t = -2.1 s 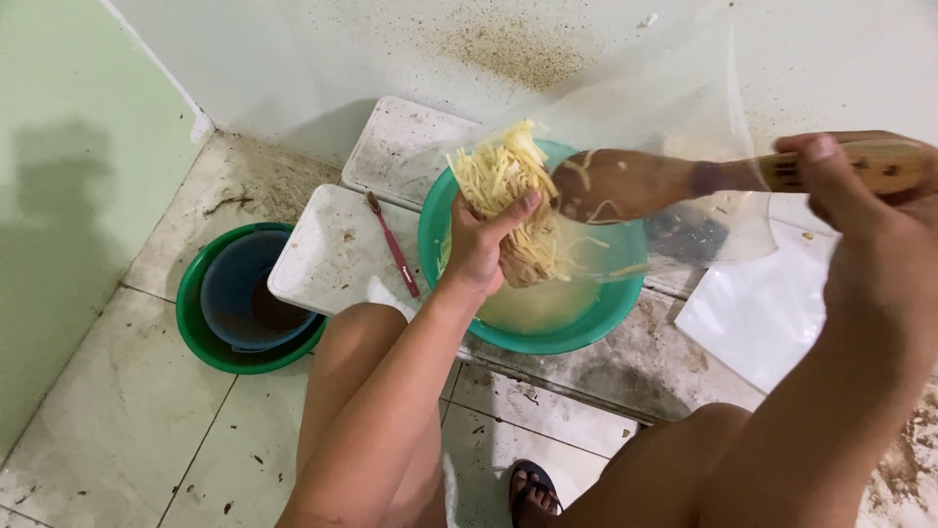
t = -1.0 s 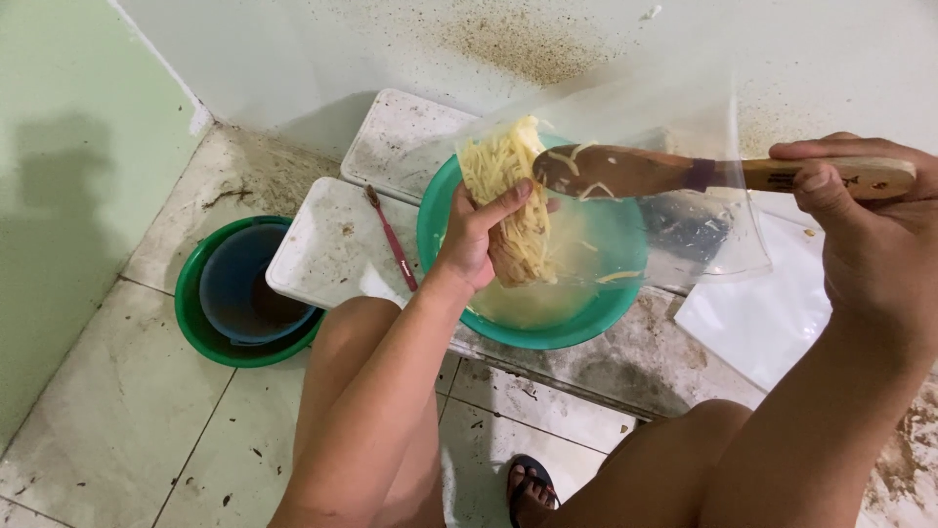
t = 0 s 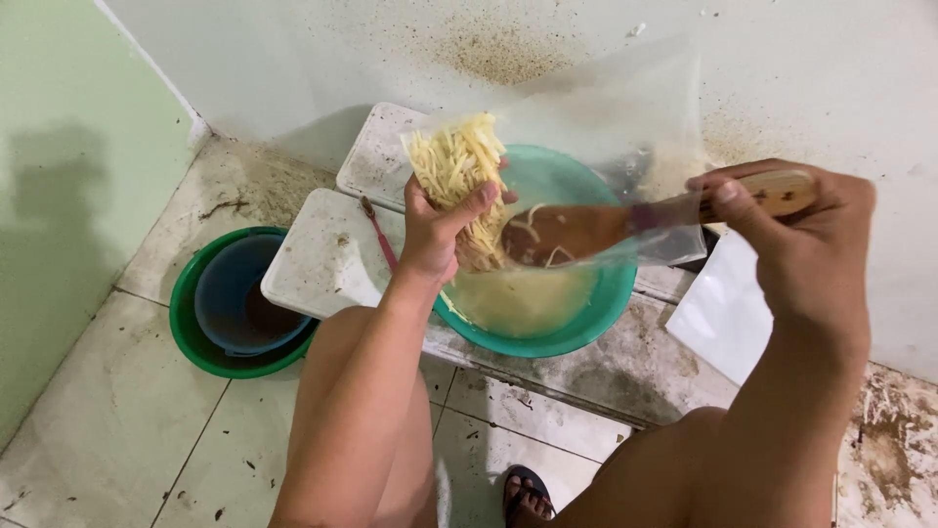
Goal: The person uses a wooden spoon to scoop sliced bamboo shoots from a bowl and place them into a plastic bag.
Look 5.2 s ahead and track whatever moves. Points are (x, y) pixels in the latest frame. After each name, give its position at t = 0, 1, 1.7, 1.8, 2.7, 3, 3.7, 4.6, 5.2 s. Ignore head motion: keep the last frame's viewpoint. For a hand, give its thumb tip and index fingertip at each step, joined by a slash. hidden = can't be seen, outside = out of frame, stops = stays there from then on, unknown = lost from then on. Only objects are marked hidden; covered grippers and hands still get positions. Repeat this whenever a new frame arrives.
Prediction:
wooden spoon: (652, 216) (678, 210) (663, 218) (663, 219) (639, 247) (648, 235) (627, 233) (641, 225) (692, 217)
clear plastic bag of bamboo shoots: (550, 176) (458, 181) (487, 206) (483, 209) (478, 218) (435, 198) (394, 198) (444, 206) (463, 219)
left hand: (492, 192)/(481, 153) (430, 188)/(408, 158) (454, 210)/(438, 174) (452, 210)/(427, 178) (447, 215)/(430, 180) (388, 224)/(374, 204) (340, 223)/(369, 201) (381, 226)/(397, 206) (402, 224)/(404, 223)
right hand: (716, 193)/(712, 177) (753, 191)/(736, 194) (718, 193)/(710, 197) (716, 193)/(707, 195) (647, 252)/(668, 241) (665, 234)/(679, 223) (652, 221)/(659, 220) (670, 231)/(683, 222) (767, 211)/(765, 215)

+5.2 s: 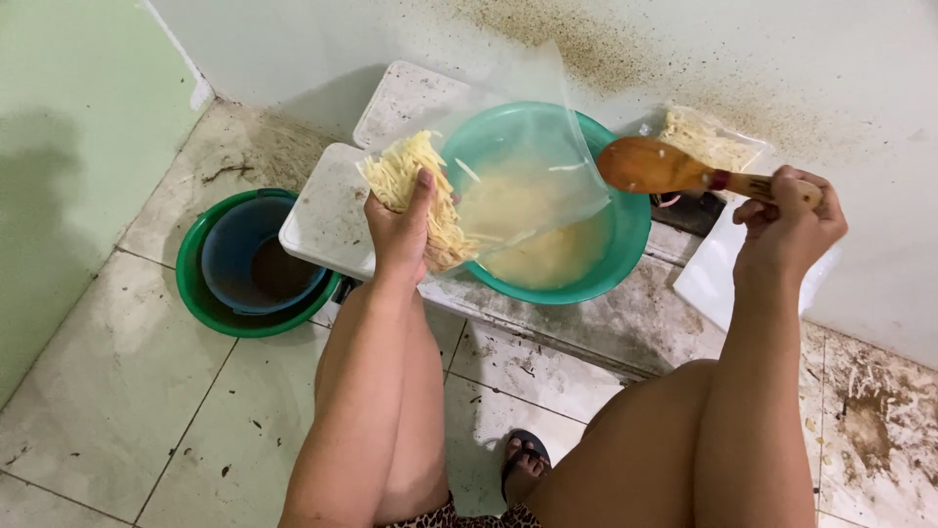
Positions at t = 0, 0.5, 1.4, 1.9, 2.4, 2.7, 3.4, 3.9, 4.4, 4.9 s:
wooden spoon: (711, 179) (685, 194) (676, 195) (712, 183) (665, 193) (665, 186) (650, 197) (728, 178) (667, 206) (610, 227)
clear plastic bag of bamboo shoots: (487, 173) (479, 166) (494, 191) (489, 185) (492, 179) (492, 177) (481, 164) (491, 183) (503, 198) (516, 202)
left hand: (426, 175)/(425, 176) (420, 170)/(422, 173) (440, 182)/(437, 182) (430, 177)/(430, 180) (428, 175)/(430, 186) (428, 175)/(432, 181) (414, 169)/(426, 173) (429, 173)/(435, 179) (445, 186)/(451, 180) (460, 195)/(455, 185)
right hand: (787, 172)/(785, 175) (737, 173)/(737, 180) (750, 184)/(752, 183) (789, 178)/(790, 182) (729, 180)/(722, 179) (728, 182)/(717, 179) (692, 176)/(692, 181) (814, 177)/(806, 182) (735, 176)/(725, 176) (671, 195)/(666, 194)

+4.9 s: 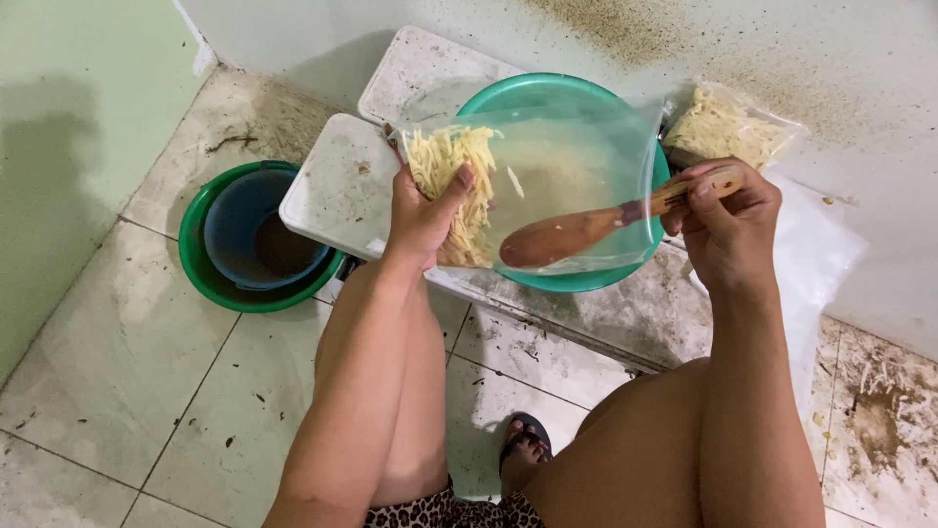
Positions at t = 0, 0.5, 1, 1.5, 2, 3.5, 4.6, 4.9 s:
wooden spoon: (629, 213) (639, 212) (650, 204) (640, 206) (623, 211) (614, 179) (663, 162) (635, 157)
clear plastic bag of bamboo shoots: (528, 183) (528, 178) (528, 177) (524, 172) (524, 172) (520, 161) (460, 132) (392, 121)
left hand: (467, 174)/(463, 162) (462, 171)/(457, 171) (462, 172)/(460, 171) (460, 169)/(456, 166) (458, 170)/(453, 173) (480, 185)/(461, 158) (399, 149)/(412, 134) (327, 145)/(394, 120)
right hand: (699, 180)/(694, 179) (707, 184)/(709, 181) (730, 175)/(731, 177) (711, 181)/(718, 180) (691, 188)/(694, 181) (697, 169)/(695, 162) (691, 174)/(706, 163) (670, 166)/(652, 152)

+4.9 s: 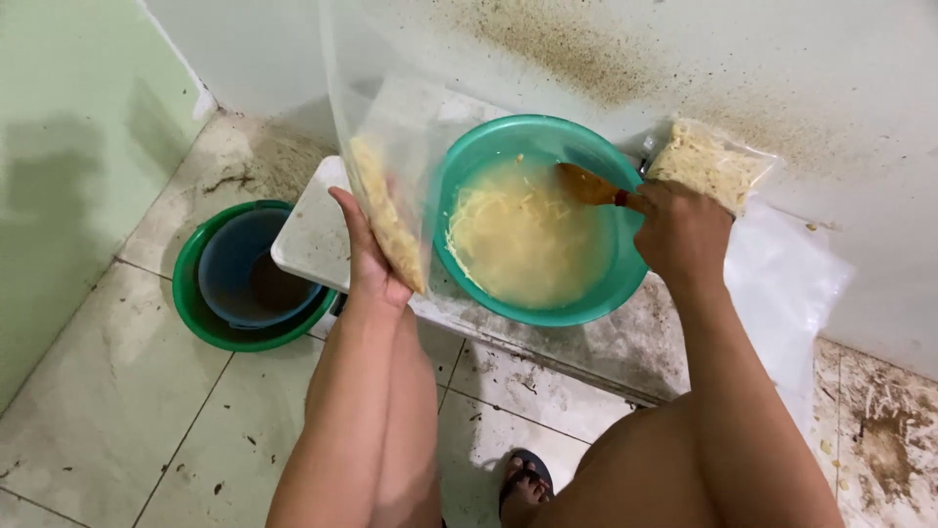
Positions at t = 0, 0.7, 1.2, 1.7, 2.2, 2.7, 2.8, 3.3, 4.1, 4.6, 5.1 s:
wooden spoon: (623, 198) (556, 215) (573, 257) (595, 242) (638, 198) (609, 231) (598, 240) (577, 257) (567, 256) (575, 261) (584, 258)
clear plastic bag of bamboo shoots: (388, 169) (430, 164) (439, 171) (438, 172) (440, 181) (447, 179) (448, 183) (449, 181) (443, 184) (419, 166) (432, 162)
left hand: (326, 193)/(391, 167) (327, 185)/(408, 158) (332, 182)/(412, 155) (334, 186)/(412, 164) (340, 192)/(414, 169) (337, 186)/(410, 165) (338, 185)/(411, 164) (343, 184)/(411, 167) (342, 187)/(410, 167) (350, 185)/(398, 165) (368, 169)/(407, 153)
right hand: (657, 206)/(639, 193) (564, 217)/(568, 218) (586, 256)/(585, 252) (603, 256)/(607, 236) (644, 195)/(653, 188) (629, 218)/(627, 215) (621, 229)/(618, 224) (597, 243)/(596, 244) (579, 248)/(584, 247) (589, 257)/(595, 258) (600, 249)/(603, 252)

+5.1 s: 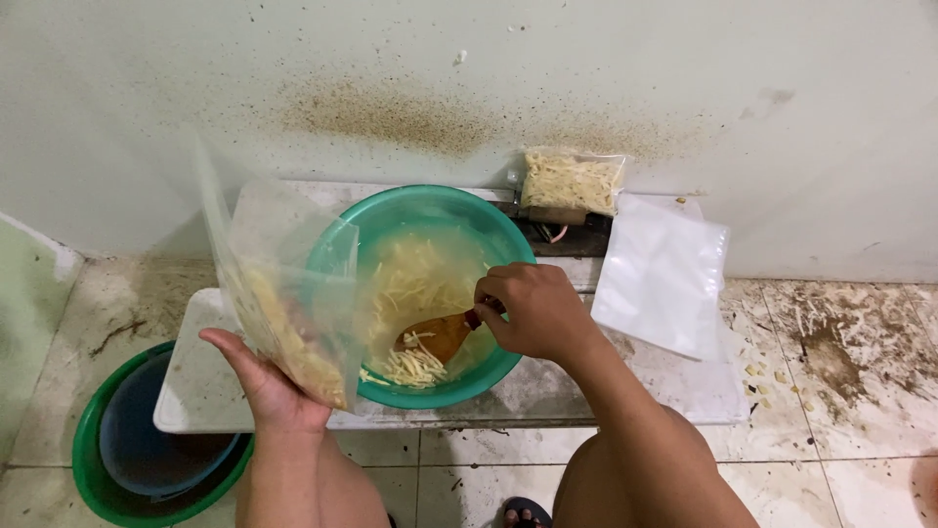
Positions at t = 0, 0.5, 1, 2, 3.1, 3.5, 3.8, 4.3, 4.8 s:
wooden spoon: (471, 320) (465, 322) (464, 319) (454, 327) (477, 315) (526, 266) (478, 321) (458, 340) (524, 267)
clear plastic bag of bamboo shoots: (286, 286) (284, 298) (309, 298) (317, 296) (324, 285) (326, 297) (330, 296) (336, 294) (342, 318)
left hand: (201, 331)/(265, 281) (202, 347)/(262, 301) (194, 343)/(264, 293) (200, 343)/(272, 290) (200, 344)/(257, 304) (221, 334)/(265, 305) (220, 332)/(266, 301) (252, 327)/(263, 309) (270, 335)/(285, 317)
right hand: (482, 307)/(487, 307) (472, 310)/(481, 312) (475, 300)/(478, 300) (468, 310)/(470, 313) (494, 304)/(500, 304) (541, 270)/(546, 261) (497, 316)/(492, 304) (474, 334)/(475, 326) (564, 280)/(550, 255)

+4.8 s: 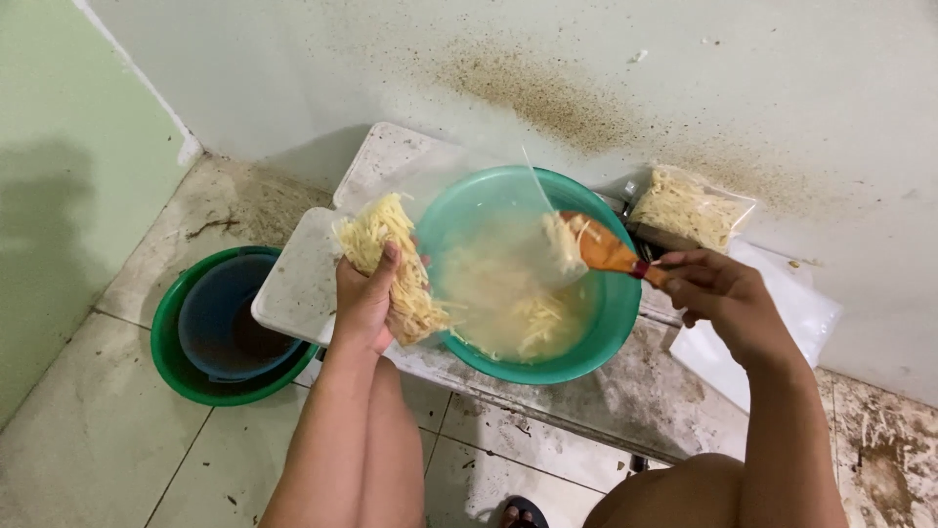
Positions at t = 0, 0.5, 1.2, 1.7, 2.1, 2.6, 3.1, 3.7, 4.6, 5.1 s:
wooden spoon: (635, 265) (663, 246) (690, 230) (734, 225) (745, 216) (749, 208) (645, 228) (598, 260) (600, 242) (596, 269)
clear plastic bag of bamboo shoots: (454, 257) (486, 255) (486, 260) (483, 255) (500, 258) (498, 260) (504, 252) (511, 241) stops
left hand: (394, 250)/(400, 240) (421, 248)/(421, 245) (426, 245)/(436, 250) (417, 241)/(429, 239) (427, 246)/(442, 248) (422, 246)/(445, 249) (422, 247)/(424, 244) (422, 248)/(445, 241) (433, 253)/(447, 242) (436, 255)/(440, 231)
right hand: (675, 290)/(666, 262) (719, 256)/(720, 238) (761, 231)/(745, 228) (818, 221)/(799, 221) (840, 215)/(816, 214) (848, 205)/(823, 204) (721, 193)/(711, 211) (659, 246)/(659, 228) (667, 239)/(674, 217) (667, 244)/(662, 235)

